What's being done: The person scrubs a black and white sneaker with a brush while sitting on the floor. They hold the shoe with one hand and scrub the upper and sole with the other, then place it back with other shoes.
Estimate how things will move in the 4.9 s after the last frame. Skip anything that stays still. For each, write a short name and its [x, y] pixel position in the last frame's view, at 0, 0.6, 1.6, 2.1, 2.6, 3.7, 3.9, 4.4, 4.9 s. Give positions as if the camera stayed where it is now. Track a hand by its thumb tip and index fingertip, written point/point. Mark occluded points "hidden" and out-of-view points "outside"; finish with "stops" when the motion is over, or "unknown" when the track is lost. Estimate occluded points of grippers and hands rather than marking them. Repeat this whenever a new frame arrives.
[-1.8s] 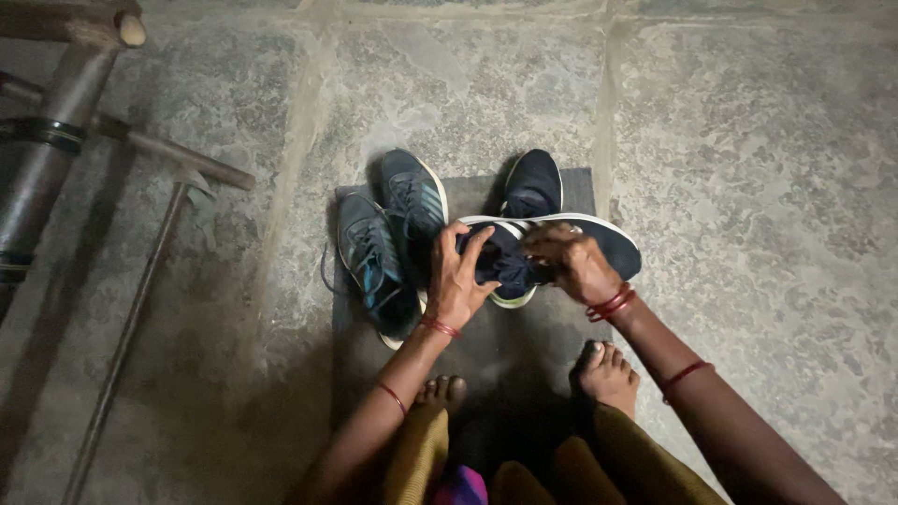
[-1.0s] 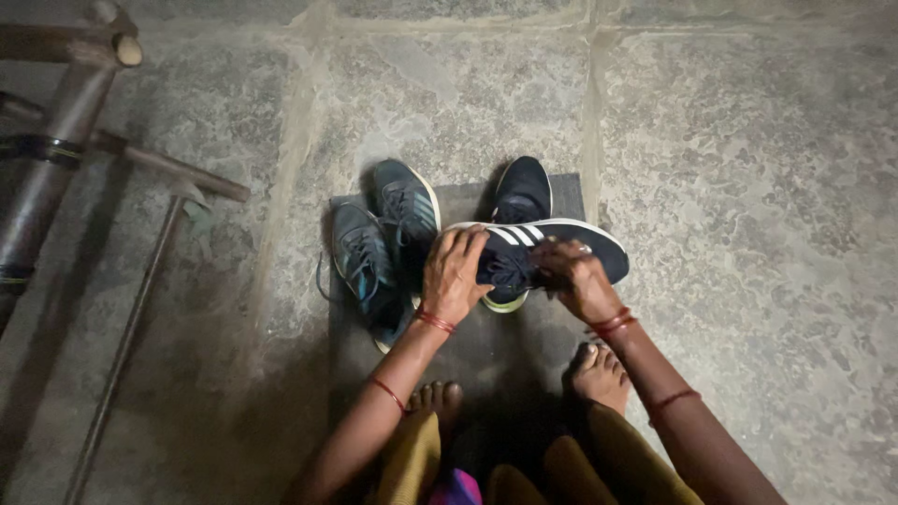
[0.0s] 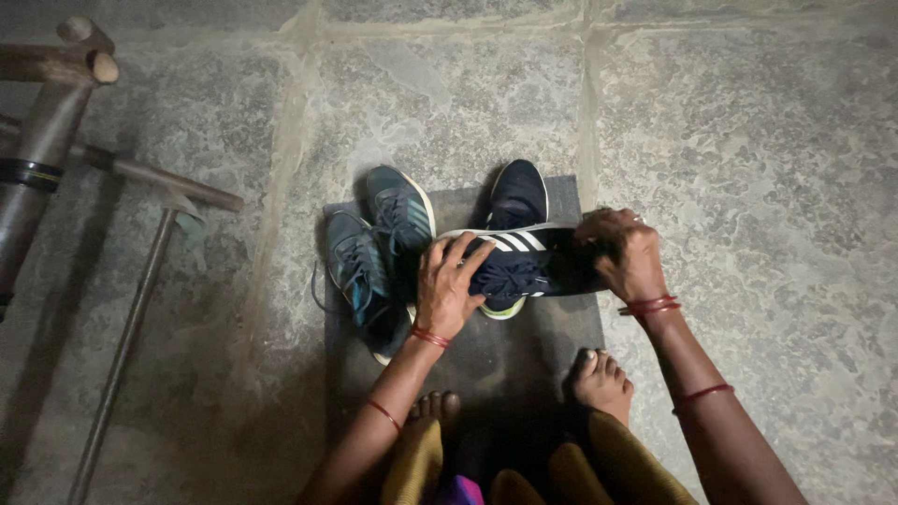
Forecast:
small dark patterned cloth: [596, 236] [604, 256] [588, 242] [617, 269] [593, 278] [635, 270] [618, 264] [623, 290] [585, 315]
right hand: [597, 247]/[578, 238] [603, 270]/[590, 253] [580, 265]/[569, 225] [616, 278]/[607, 256] [591, 296]/[577, 266] [651, 278]/[632, 252] [630, 271]/[616, 239] [636, 305]/[620, 276] [584, 322]/[578, 306]

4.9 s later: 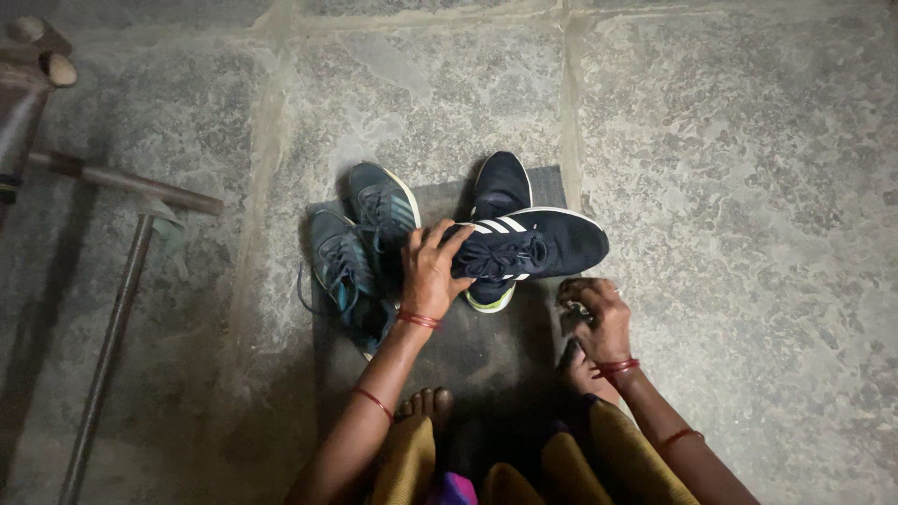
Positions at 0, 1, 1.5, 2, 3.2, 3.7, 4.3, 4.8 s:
small dark patterned cloth: [572, 303] [559, 240] [533, 286] [570, 276] [592, 228] [617, 264] [594, 285] [575, 267]
right hand: [572, 310]/[565, 294] [556, 252]/[542, 230] [538, 304]/[514, 292] [564, 289]/[554, 268] [583, 250]/[569, 222] [628, 272]/[620, 256] [599, 288]/[588, 274] [586, 280]/[568, 260]

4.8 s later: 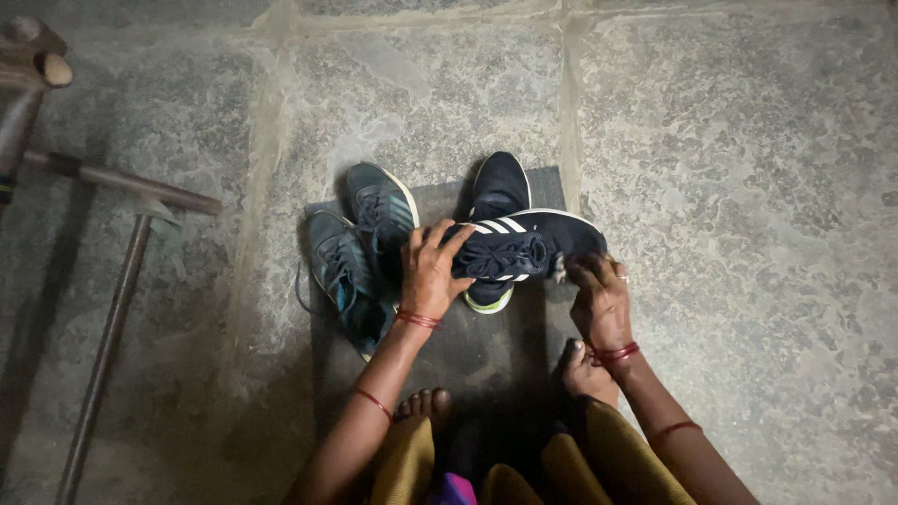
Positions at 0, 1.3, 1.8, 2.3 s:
small dark patterned cloth: [575, 269] [578, 240] [565, 284] [592, 253]
right hand: [587, 283]/[569, 262] [588, 257]/[571, 235] [593, 283]/[584, 276] [611, 245]/[593, 253]

